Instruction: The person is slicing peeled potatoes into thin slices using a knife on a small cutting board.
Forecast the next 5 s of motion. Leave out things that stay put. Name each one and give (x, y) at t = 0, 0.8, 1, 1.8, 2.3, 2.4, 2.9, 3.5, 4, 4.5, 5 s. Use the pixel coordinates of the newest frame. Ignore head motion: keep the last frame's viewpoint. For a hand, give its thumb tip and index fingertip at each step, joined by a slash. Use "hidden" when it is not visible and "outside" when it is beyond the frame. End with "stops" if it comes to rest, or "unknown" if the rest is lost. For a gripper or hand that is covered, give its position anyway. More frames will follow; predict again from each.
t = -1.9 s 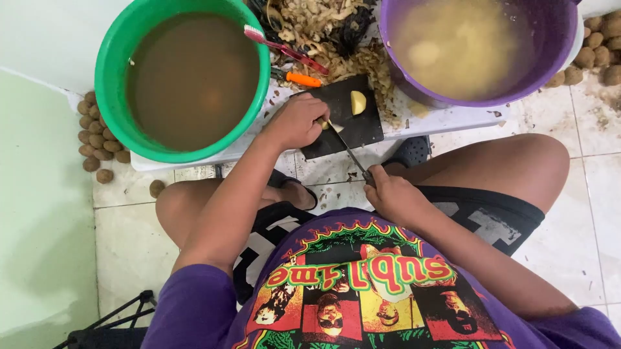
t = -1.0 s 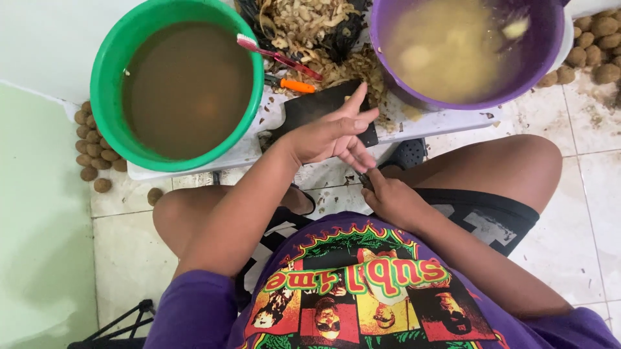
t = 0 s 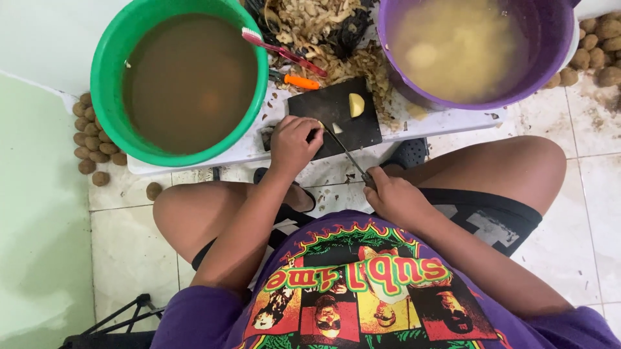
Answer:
thin potato slice: hidden (324, 126) (324, 126) (324, 128) (326, 130) (326, 130) (330, 128) (350, 84) (314, 98) stops
left hand: (320, 128)/(320, 127) (318, 130)/(319, 127) (320, 128)/(320, 126) (318, 132)/(319, 123) (320, 130)/(319, 128) (320, 129)/(320, 127) (323, 131)/(326, 128) (368, 131)/(370, 79) (313, 105)/(316, 91) (312, 104)/(315, 90) (314, 100)/(318, 91)

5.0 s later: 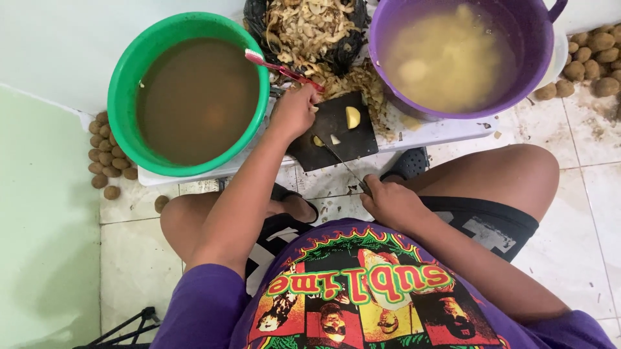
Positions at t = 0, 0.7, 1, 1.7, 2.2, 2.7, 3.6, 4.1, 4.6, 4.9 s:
dark-handled kitchen knife: (350, 171) (364, 186) (352, 173) (349, 170) (346, 169) (346, 170) (345, 173) stops
left hand: (311, 112)/(314, 103) (364, 144)/(355, 82) (317, 121)/(312, 101) (316, 145)/(313, 137) (314, 144)/(312, 141) (313, 145)/(311, 142) (314, 145)/(315, 137) (311, 149)/(316, 143) (310, 146)/(313, 144) (318, 135)/(320, 133)

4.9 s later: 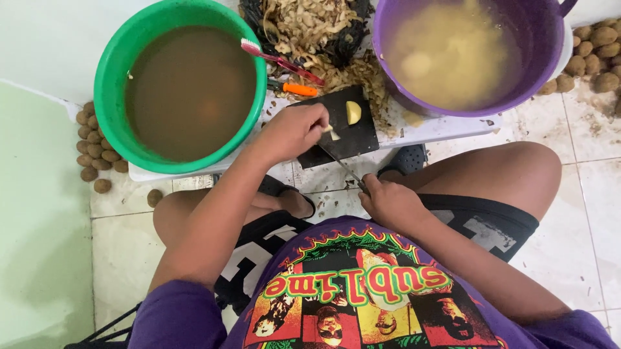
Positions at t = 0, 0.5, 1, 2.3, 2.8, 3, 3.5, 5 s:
dark-handled kitchen knife: (349, 172) (363, 187) (350, 173) (348, 163) stops
thin potato slice: (327, 128) (442, 79) hidden hidden hidden hidden hidden hidden
left hand: (320, 129)/(322, 127) (333, 139)/(365, 85) (333, 140)/(328, 111) (318, 143)/(314, 136) stops

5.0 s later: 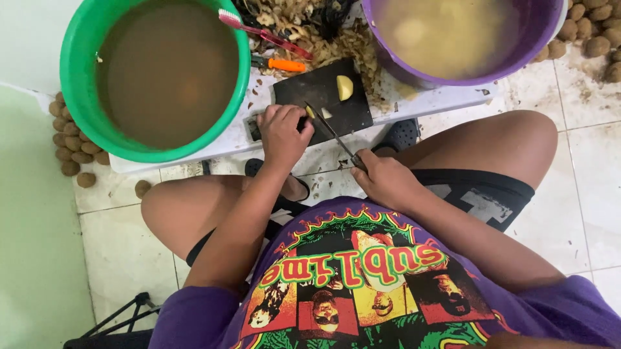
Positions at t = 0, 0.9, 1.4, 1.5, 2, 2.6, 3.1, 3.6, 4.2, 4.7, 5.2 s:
left hand: (307, 121)/(305, 114) (306, 116)/(305, 114) (306, 118)/(306, 116) (305, 117)/(305, 115) (307, 120)/(306, 116) (306, 118)/(305, 115) (306, 118)/(304, 115) (305, 121)/(305, 117) (305, 120)/(304, 116) (305, 119)/(304, 117) (305, 124)/(312, 102)

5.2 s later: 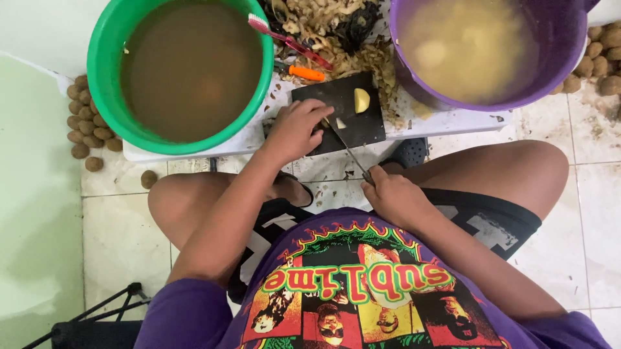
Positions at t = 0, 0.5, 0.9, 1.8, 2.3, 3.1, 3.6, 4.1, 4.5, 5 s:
dark-handled kitchen knife: (354, 158) (361, 161) (374, 154) (383, 173) (371, 162) (355, 157) stops
thin potato slice: (327, 121) (325, 125) (321, 120) (384, 166) hidden hidden hidden hidden hidden hidden
left hand: (321, 133)/(330, 112) (320, 127)/(323, 123) (317, 121)/(318, 118) (373, 161)/(387, 161) (358, 145)/(358, 114) (319, 129)/(320, 116) (322, 128)/(322, 125) (323, 133)/(324, 128) (324, 132)/(326, 126) (324, 130)/(324, 121)
right hand: (367, 186)/(375, 181) (381, 190)/(389, 190) (392, 184)/(394, 181) (382, 183)/(380, 174) (379, 185)/(378, 175) (369, 184)/(368, 170) stops

